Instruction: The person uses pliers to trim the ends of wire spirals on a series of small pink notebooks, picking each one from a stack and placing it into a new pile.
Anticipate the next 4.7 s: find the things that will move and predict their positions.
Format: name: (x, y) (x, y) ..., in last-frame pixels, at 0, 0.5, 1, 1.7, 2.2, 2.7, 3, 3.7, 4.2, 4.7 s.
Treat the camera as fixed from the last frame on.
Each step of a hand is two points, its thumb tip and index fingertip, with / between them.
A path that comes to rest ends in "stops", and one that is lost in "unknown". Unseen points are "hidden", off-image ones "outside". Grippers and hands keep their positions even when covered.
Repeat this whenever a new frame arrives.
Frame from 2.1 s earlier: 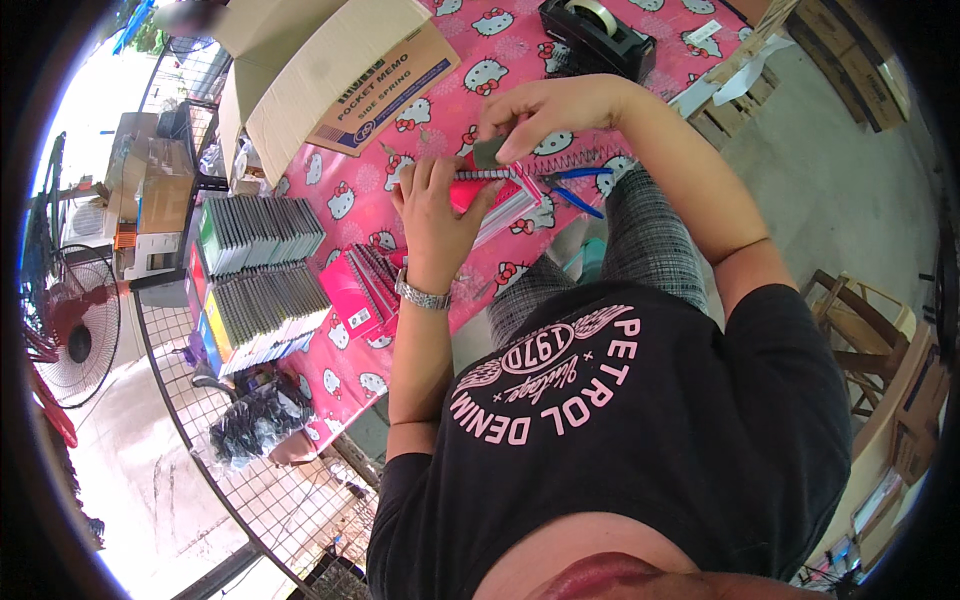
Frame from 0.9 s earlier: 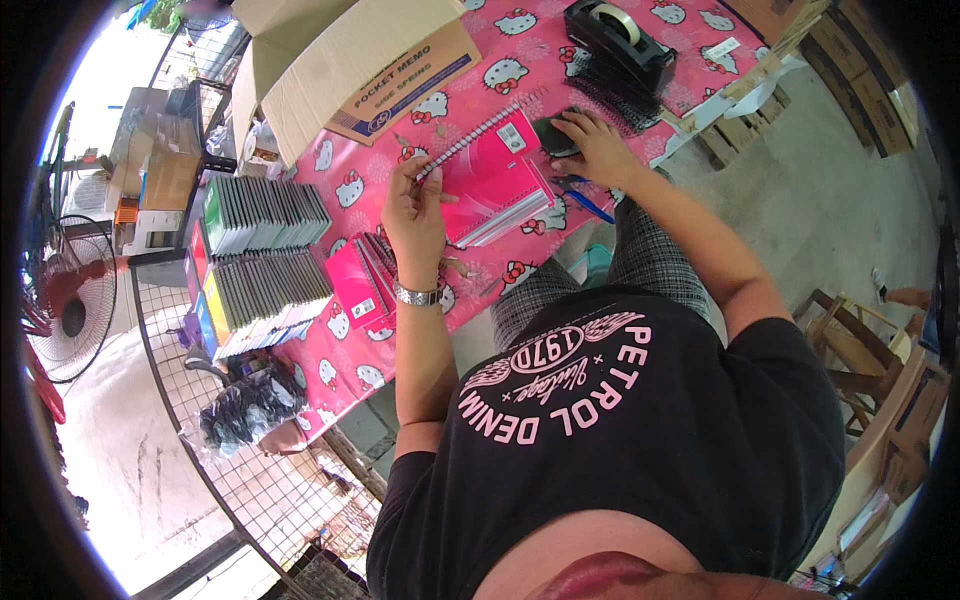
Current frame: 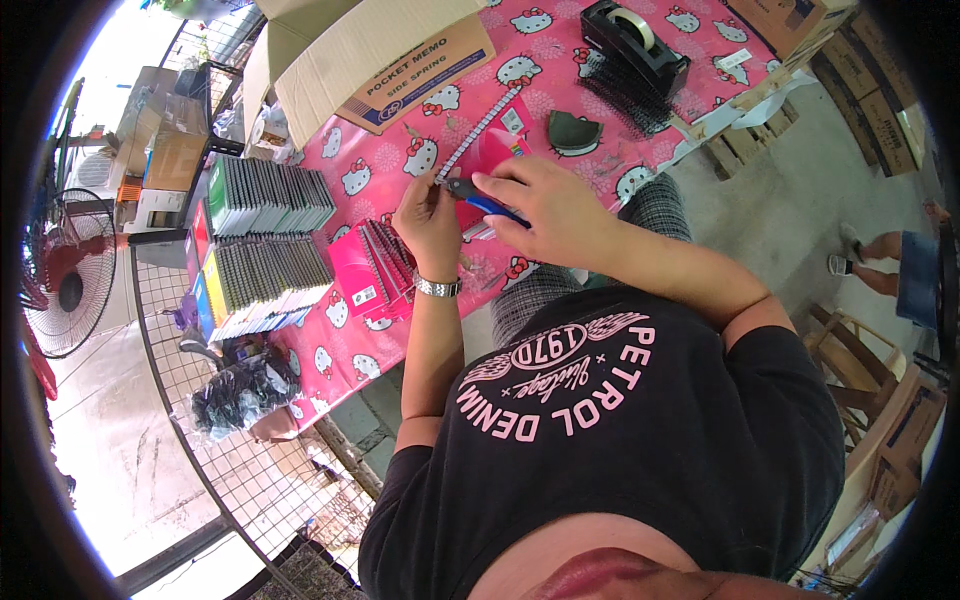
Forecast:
blue-handled pliers: (480, 199) (581, 180) (588, 190) stops
dark green rubber pad: (573, 130) (573, 130) (573, 130) (573, 130) (573, 130) (573, 130) (573, 130) (573, 130) (559, 126) (537, 147)
small pink notebook: (483, 147) (341, 264) (357, 268) stops
black wire spiral: hidden hidden hidden (591, 128) (582, 141) (569, 145) (556, 148) (538, 164) (591, 159) (563, 177)
left hand: (446, 183)/(440, 167) (326, 294)/(317, 288) (344, 303)/(344, 309) (507, 214)/(511, 192) (498, 208)/(504, 185) (478, 188)/(480, 168) (488, 174)/(476, 160) (515, 182)/(507, 159) (510, 178)/(485, 162) (524, 184)/(491, 158)
right hand: (495, 223)/(482, 185) (587, 191)/(584, 168) (613, 107)/(618, 96) (574, 129)/(557, 113) (566, 149)/(550, 133) (555, 152)/(535, 138) (539, 155)/(519, 140) (530, 168)/(515, 139) (548, 139)/(565, 114) (559, 155)/(523, 143)

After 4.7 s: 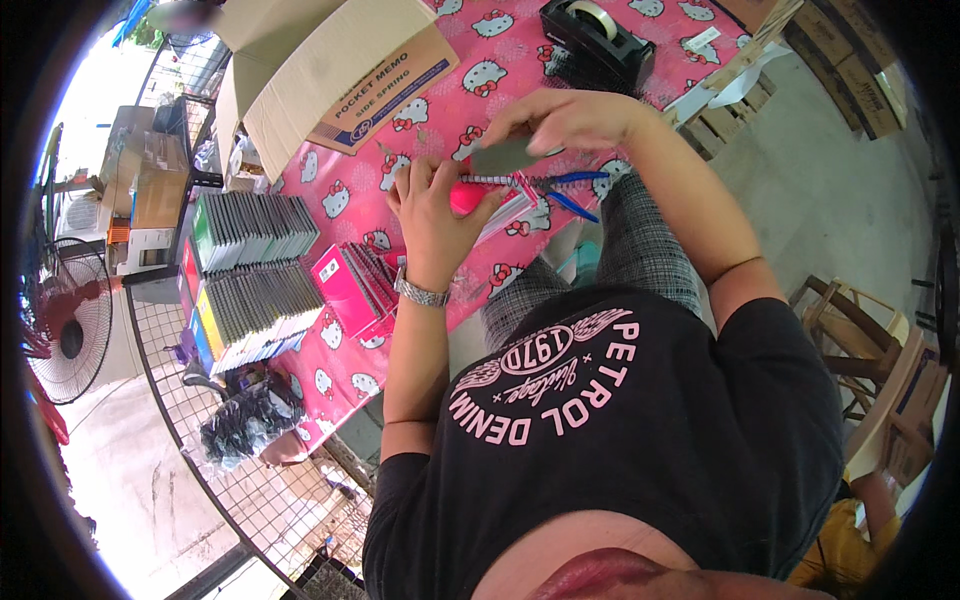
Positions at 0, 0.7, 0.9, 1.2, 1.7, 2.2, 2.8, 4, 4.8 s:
blue-handled pliers: (559, 189) (559, 189) (559, 189) (559, 189) (569, 175) (477, 235) (561, 194) stops
dark green rubber pad: (502, 154) (475, 149) (462, 153) (508, 101) (538, 129) stops
small pink notebook: (468, 193) (461, 190) (461, 192) (463, 179) (462, 168) (460, 167) (348, 300) (340, 293) (340, 293)
small pink notebook: hidden hidden hidden hidden hidden (449, 205) (449, 205) (457, 179) (463, 179)
black wire spiral: (533, 181) (493, 172) (471, 175) (459, 158) (451, 152) (460, 160) hidden hidden hidden
black wire spiral: hidden hidden hidden hidden hidden hidden hidden (532, 154) (537, 181)
left hand: (495, 192)/(460, 170) (465, 190)/(431, 171) (448, 191)/(419, 173) (438, 179)/(419, 168) (427, 198)/(421, 191) (439, 215)/(432, 201) (328, 258)/(324, 246) (468, 183)/(456, 171) (483, 193)/(473, 180)
right hand: (525, 161)/(490, 151) (505, 151)/(460, 143) (484, 152)/(444, 147) (508, 122)/(506, 107) (562, 200)/(563, 162) (490, 245)/(469, 215) (561, 138)/(560, 117) (520, 160)/(496, 147) (504, 154)/(487, 150)

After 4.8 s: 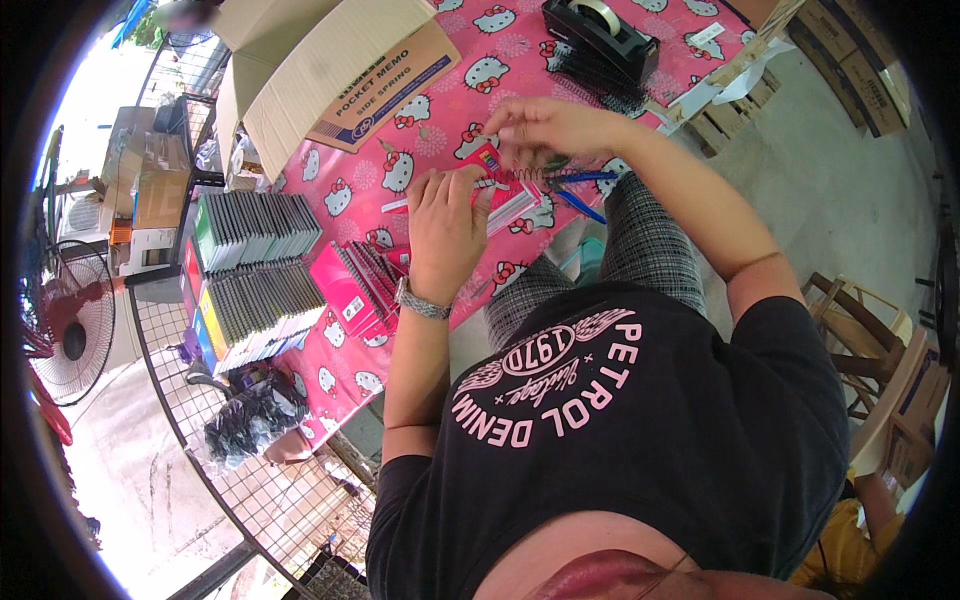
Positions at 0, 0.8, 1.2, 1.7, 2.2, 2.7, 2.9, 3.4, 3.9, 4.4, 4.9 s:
blue-handled pliers: (569, 189) (569, 189) (569, 189) (569, 189) (569, 189) (564, 191) (571, 172) (444, 217) (516, 176) (584, 170) (584, 170)
dark green rubber pad: (557, 159) (495, 139) (492, 152) (461, 141) (455, 142) (521, 141) stops
small pink notebook: (468, 174) (469, 189) (464, 192) (463, 189) (466, 189) (450, 171) (450, 177) (454, 161) (346, 220) (335, 279) (339, 288)
black wire spiral: (543, 177) (534, 172) (521, 171) (490, 168) (477, 170) (450, 141) (447, 148) (449, 144) hidden hidden hidden
left hand: (488, 189)/(477, 175) (494, 184)/(460, 169) (488, 185)/(457, 165) (454, 187)/(427, 166) (451, 186)/(427, 167) (410, 185)/(412, 182) (412, 183)/(410, 183) (415, 199)/(410, 186) (343, 265)/(331, 259) (350, 286)/(333, 279) (479, 216)/(484, 197)
right hand: (509, 149)/(492, 144) (514, 138)/(482, 136) (515, 148)/(490, 139) (477, 135)/(448, 137) (462, 149)/(443, 150) (564, 202)/(561, 165) (570, 191)/(569, 151) (466, 233)/(443, 186) (518, 201)/(503, 161) (576, 116)/(574, 99) (557, 117)/(543, 101)

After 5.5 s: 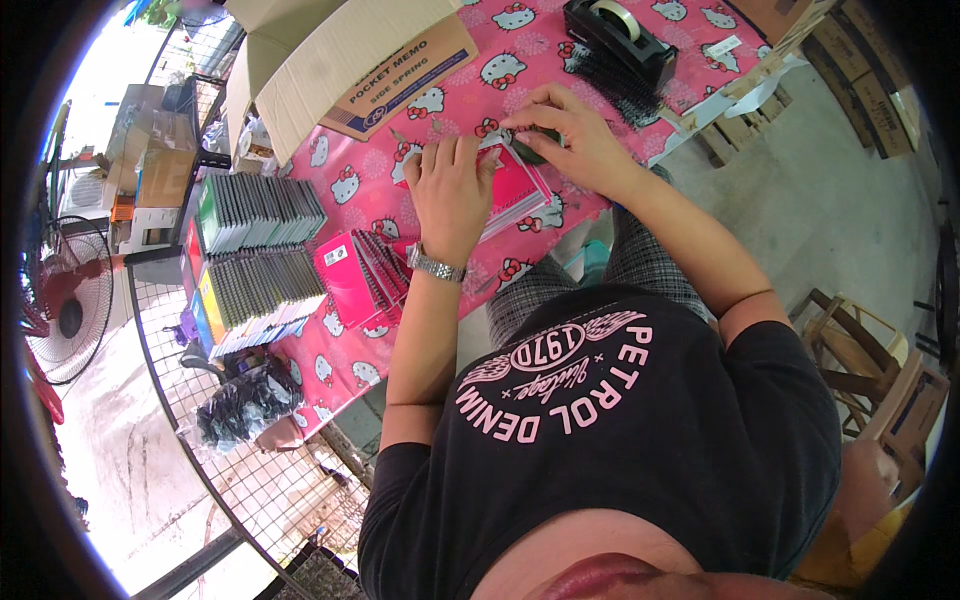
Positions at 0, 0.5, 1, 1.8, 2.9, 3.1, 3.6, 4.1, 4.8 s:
blue-handled pliers: (594, 173) (594, 173) (594, 173) (594, 173) (594, 173) (582, 175) (548, 181) (482, 219) (582, 183)
dark green rubber pad: (535, 145) (534, 144) (533, 142) (541, 127) (528, 116) (532, 132) stops
small pink notebook: (477, 162) (482, 168) (493, 165) (486, 182) (485, 166) (473, 159) (481, 167) (463, 158) (355, 283)
black wire spiral: (537, 133) (527, 154) (563, 165) (544, 173) (481, 143) (461, 144) (473, 143) (463, 150) hidden
left hand: (494, 155)/(473, 144) (505, 169)/(490, 153) (509, 173)/(499, 162) (514, 183)/(483, 159) (452, 171)/(434, 159) (435, 183)/(428, 172) (446, 193)/(438, 185) (446, 207)/(436, 190) (338, 249)/(324, 222)
right hand: (527, 142)/(508, 125) (532, 167)/(513, 146) (536, 150)/(526, 133) (555, 151)/(510, 142) (525, 140)/(517, 117) (569, 170)/(566, 136) (553, 199)/(536, 162) (493, 236)/(472, 215) (586, 121)/(589, 105)

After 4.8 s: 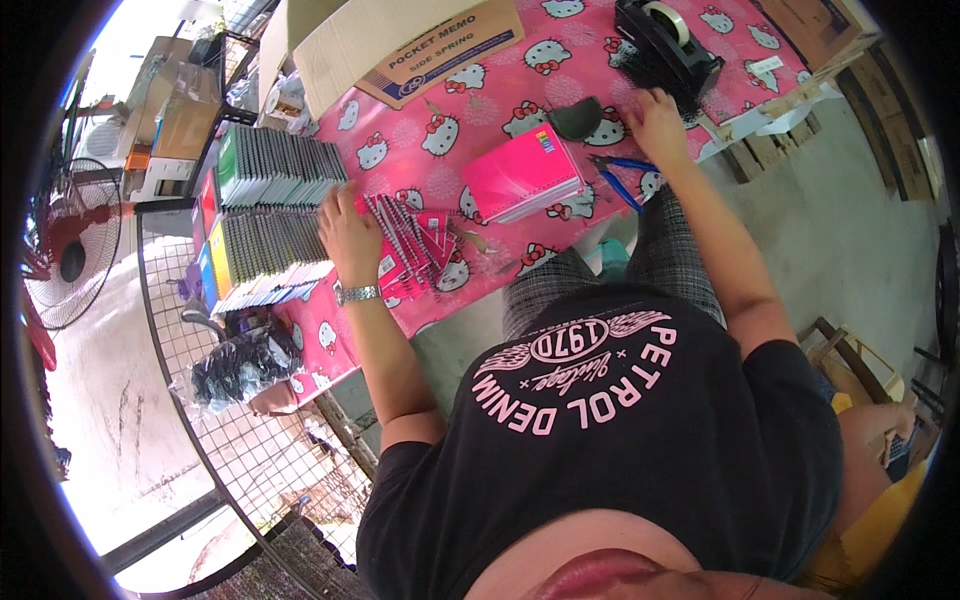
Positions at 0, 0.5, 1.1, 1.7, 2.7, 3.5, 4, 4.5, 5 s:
dark green rubber pad: (574, 118) (574, 118) hidden hidden (593, 129) (579, 130) (550, 113) (548, 101) (586, 96)
small pink notebook: (377, 247) (396, 238) stops
small pink notebook: (521, 169) (521, 169) (532, 148) (536, 147) (551, 163) (544, 163) (533, 158) (532, 156) (542, 147)
black wire spiral: hidden (641, 77) (586, 137) (574, 140) (599, 163) (579, 158) (548, 145) (542, 140) (537, 126)
left hand: (362, 212)/(351, 182) (531, 200)/(533, 176) (518, 158)/(511, 139) (543, 160)/(536, 138) (551, 174)/(526, 149) (538, 168)/(522, 142) (501, 159)/(485, 135) (498, 152)/(480, 130) (500, 149)/(479, 135)
right hand: (626, 117)/(631, 102) (644, 91)/(640, 76) (572, 143)/(549, 125) (565, 150)/(545, 124) (602, 157)/(563, 140) (601, 147)/(554, 127) (565, 131)/(515, 119) (554, 117)/(501, 110) (574, 110)/(589, 90)

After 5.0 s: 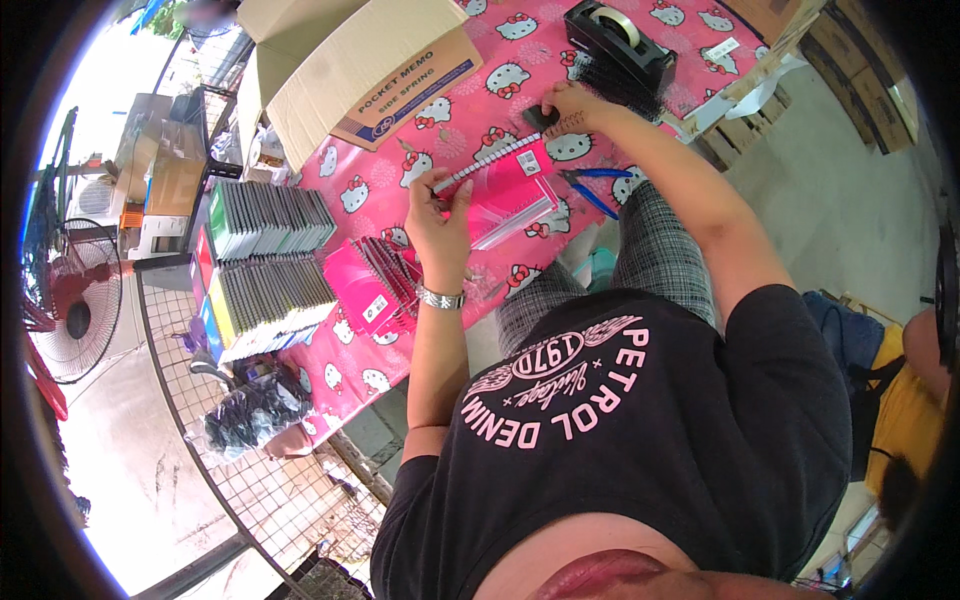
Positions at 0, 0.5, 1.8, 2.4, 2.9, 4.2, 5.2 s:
blue-handled pliers: (583, 183) (583, 183) (583, 183) (577, 189) (494, 218) (411, 349) (500, 176)
small pink notebook: (498, 177) (493, 184) (485, 195) (484, 177) (480, 168) (326, 291) (346, 284)
small pink notebook: hidden hidden hidden hidden hidden (491, 200) (486, 171)
black wire spiral: (498, 154) (466, 173) (451, 187) (475, 160) (469, 153) hidden hidden
left hand: (467, 182)/(445, 172) (459, 191)/(449, 186) (455, 197)/(432, 184) (448, 190)/(441, 186) (448, 192)/(441, 190) (327, 323)/(323, 324) (487, 204)/(465, 176)
right hand: (536, 131)/(549, 109) (474, 176)/(476, 151) (472, 185)/(469, 173) (578, 185)/(579, 153) (503, 231)/(491, 186) (441, 357)/(412, 346) (502, 204)/(497, 147)

